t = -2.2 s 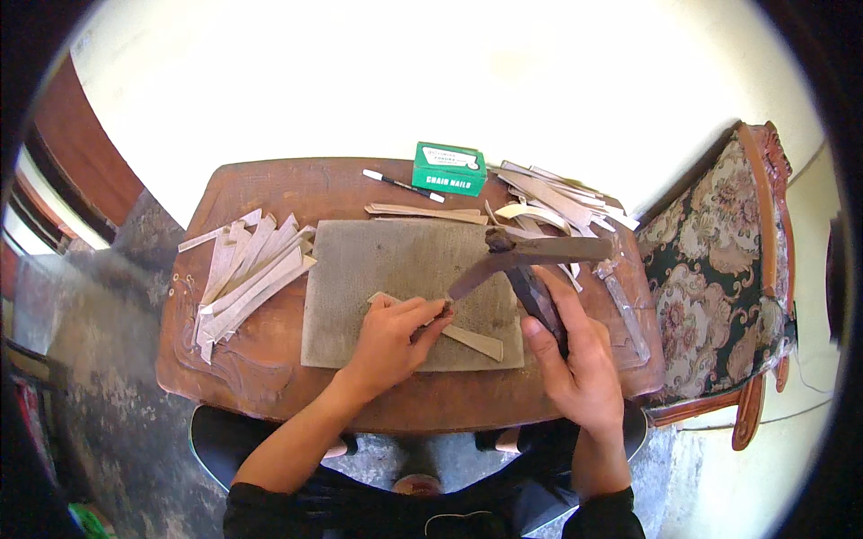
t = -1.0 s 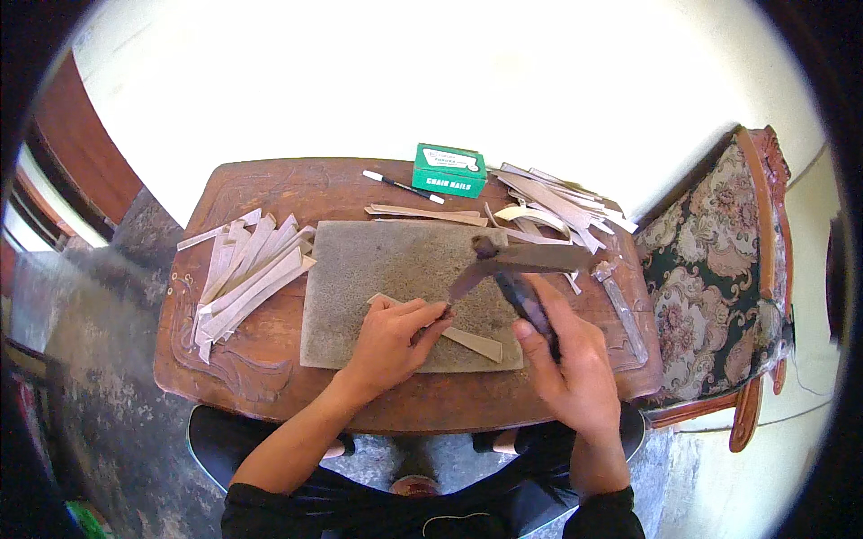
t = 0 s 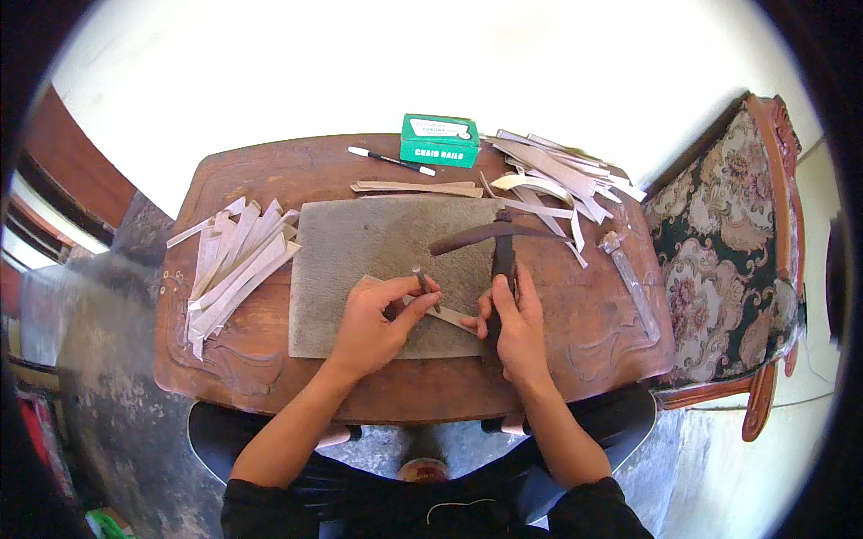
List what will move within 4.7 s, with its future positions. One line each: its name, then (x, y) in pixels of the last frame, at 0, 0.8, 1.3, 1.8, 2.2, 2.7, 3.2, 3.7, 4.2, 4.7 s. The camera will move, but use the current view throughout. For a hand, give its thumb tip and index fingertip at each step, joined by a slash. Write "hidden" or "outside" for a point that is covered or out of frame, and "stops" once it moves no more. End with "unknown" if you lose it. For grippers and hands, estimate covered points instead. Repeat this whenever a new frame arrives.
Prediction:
hammer with dark handle: (503, 263) (500, 261) (499, 262) (516, 252) (518, 255) (514, 266) (533, 259) (535, 241) (496, 256) (493, 255)
thin metal punch: (426, 287) (432, 291) (436, 291) (449, 293) (451, 294) (450, 296) (449, 296) (448, 295) (433, 286) (438, 291)
left hand: (432, 301)/(432, 291) (435, 307)/(438, 300) (438, 310)/(438, 301) (447, 311)/(448, 300) (446, 311)/(447, 300) (449, 311)/(450, 299) (448, 313)/(447, 300) (445, 310)/(447, 298) stops
right hand: (501, 273)/(491, 262) (494, 277)/(486, 261) (493, 278)/(490, 256) (511, 279)/(512, 250) (531, 309)/(542, 246) (526, 319)/(540, 266) (528, 317)/(543, 262) (525, 286)/(518, 259) (491, 273)/(480, 267) (488, 274)/(475, 272)

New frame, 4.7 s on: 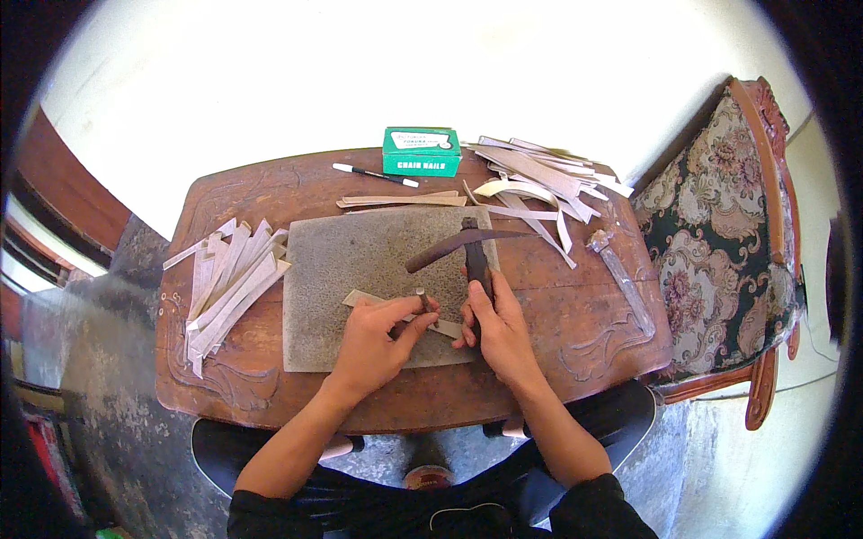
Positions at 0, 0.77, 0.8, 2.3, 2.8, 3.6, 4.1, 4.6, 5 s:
hammer with dark handle: (477, 263) (502, 272) (500, 271) (495, 276) (501, 260) (493, 263) (492, 261) (530, 274) (525, 292)
thin metal punch: (425, 302) (442, 308) (441, 309) (440, 309) (429, 301) (435, 309) (448, 312) stops
left hand: (429, 320)/(430, 310) (438, 324)/(439, 312) (439, 324)/(439, 314) (437, 324)/(439, 314) (434, 320)/(436, 310) (439, 326)/(441, 314) stops
right hand: (472, 282)/(461, 281) (515, 326)/(522, 261) (514, 327)/(521, 262) (512, 323)/(518, 268) (498, 274)/(478, 270) (490, 279)/(471, 272) (491, 277)/(476, 273) (534, 318)/(537, 274) (530, 336)/(537, 295)

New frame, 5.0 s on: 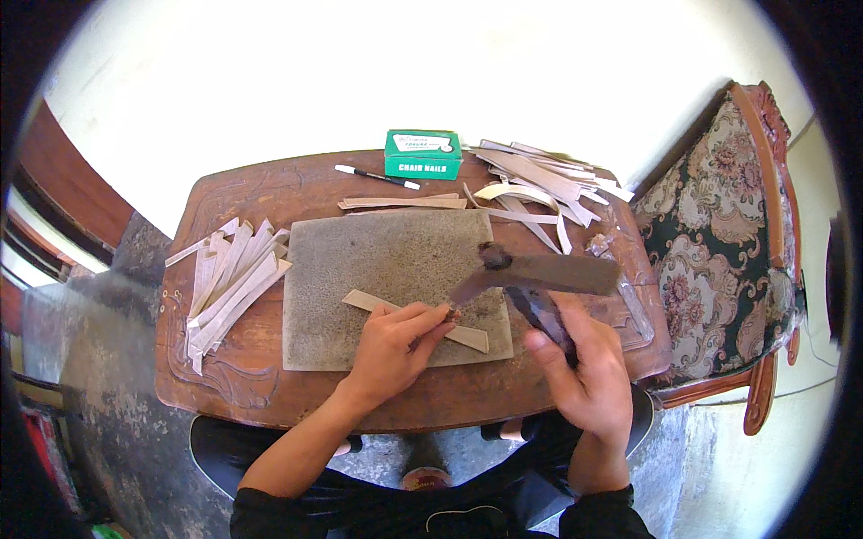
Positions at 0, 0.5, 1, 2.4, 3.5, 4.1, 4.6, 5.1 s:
hammer with dark handle: (523, 294) (510, 287) (507, 294) (520, 256) (531, 298) (519, 298) (525, 256) (491, 266)
right hand: (528, 337)/(536, 296) (524, 332)/(535, 290) (521, 332)/(530, 292) (516, 285)/(510, 265) (529, 348)/(543, 297) (533, 343)/(544, 289) (518, 286)/(503, 278) (490, 282)/(473, 285)

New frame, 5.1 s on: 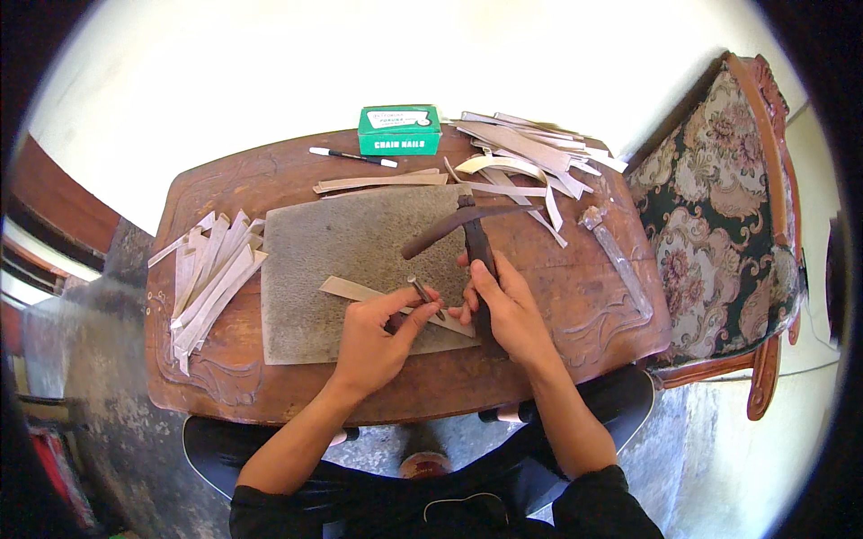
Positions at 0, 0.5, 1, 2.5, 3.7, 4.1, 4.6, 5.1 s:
hammer with dark handle: (476, 244) (475, 241) (535, 242) (510, 282) (473, 245) (468, 244) stops
thin metal punch: (425, 295) (435, 299) (448, 299) (451, 305) (434, 291) (439, 295) stops
left hand: (429, 308)/(430, 301) (434, 316)/(438, 304) (442, 318)/(444, 306) (448, 319)/(450, 309) (441, 308)/(442, 296) (441, 313)/(443, 301) stops
right hand: (475, 261)/(458, 265) (473, 262)/(457, 264) (536, 292)/(537, 257) (532, 332)/(535, 282) (473, 264)/(466, 281) stops

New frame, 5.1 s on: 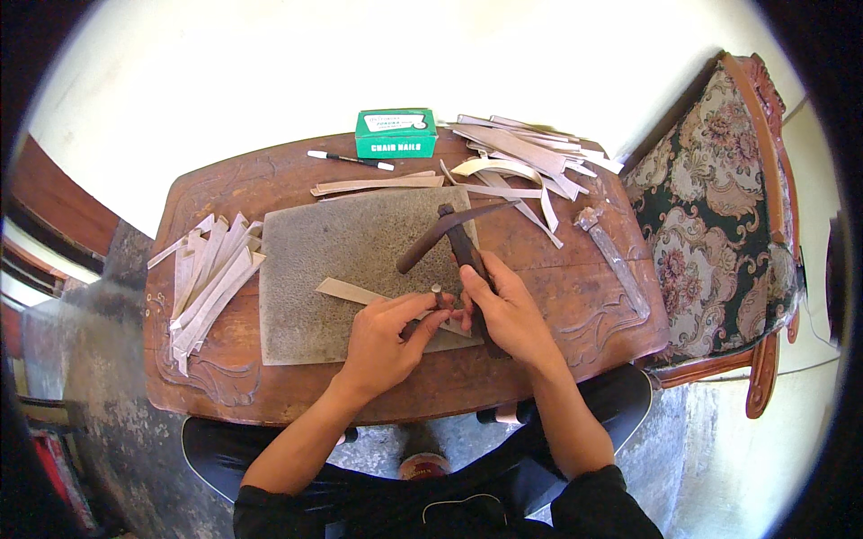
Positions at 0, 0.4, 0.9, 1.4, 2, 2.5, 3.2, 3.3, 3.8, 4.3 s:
hammer with dark handle: (460, 245) (460, 246) (474, 238) (530, 276) (515, 285) (506, 272) (481, 237) (477, 239) (472, 243) (470, 244)
thin metal punch: (440, 299) (449, 308) (454, 308) (457, 309) (455, 309) (448, 311) (441, 299) (438, 299) (443, 306) (445, 305)
right hand: (463, 268)/(459, 278) (462, 267)/(459, 279) (478, 273)/(479, 268) (546, 330)/(550, 266) (536, 336)/(546, 273) (525, 324)/(528, 257) (480, 255)/(468, 258) (479, 255)/(468, 258) (476, 263)/(469, 270) (472, 265)/(467, 269)

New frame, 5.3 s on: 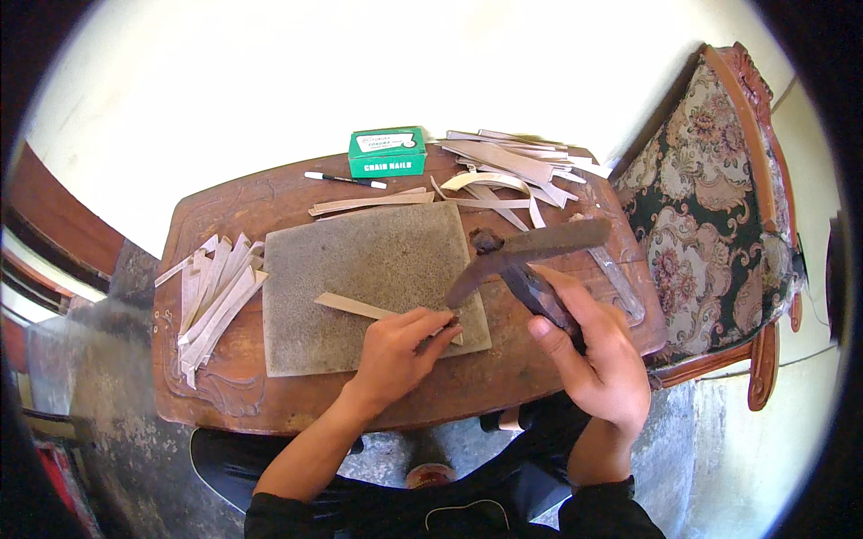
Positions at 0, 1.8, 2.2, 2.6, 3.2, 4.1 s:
hammer with dark handle: (515, 276) (492, 241) (422, 240) (410, 254) stops
thin metal punch: (452, 319) (444, 319) (432, 312) (384, 344) (375, 344) (375, 344)
tapered beige strip: (390, 315) (390, 315) (390, 315) (390, 315) (389, 317) (354, 320)
left hand: (452, 332)/(448, 321) (447, 334)/(445, 324) (430, 335)/(433, 323) (363, 350)/(376, 340) (352, 333)/(355, 310) (313, 339)/(313, 311)
right hand: (532, 325)/(533, 268) (497, 284)/(497, 250) (438, 267)/(445, 235) (431, 277)/(435, 248) (442, 306)/(440, 277) (417, 329)/(410, 306)

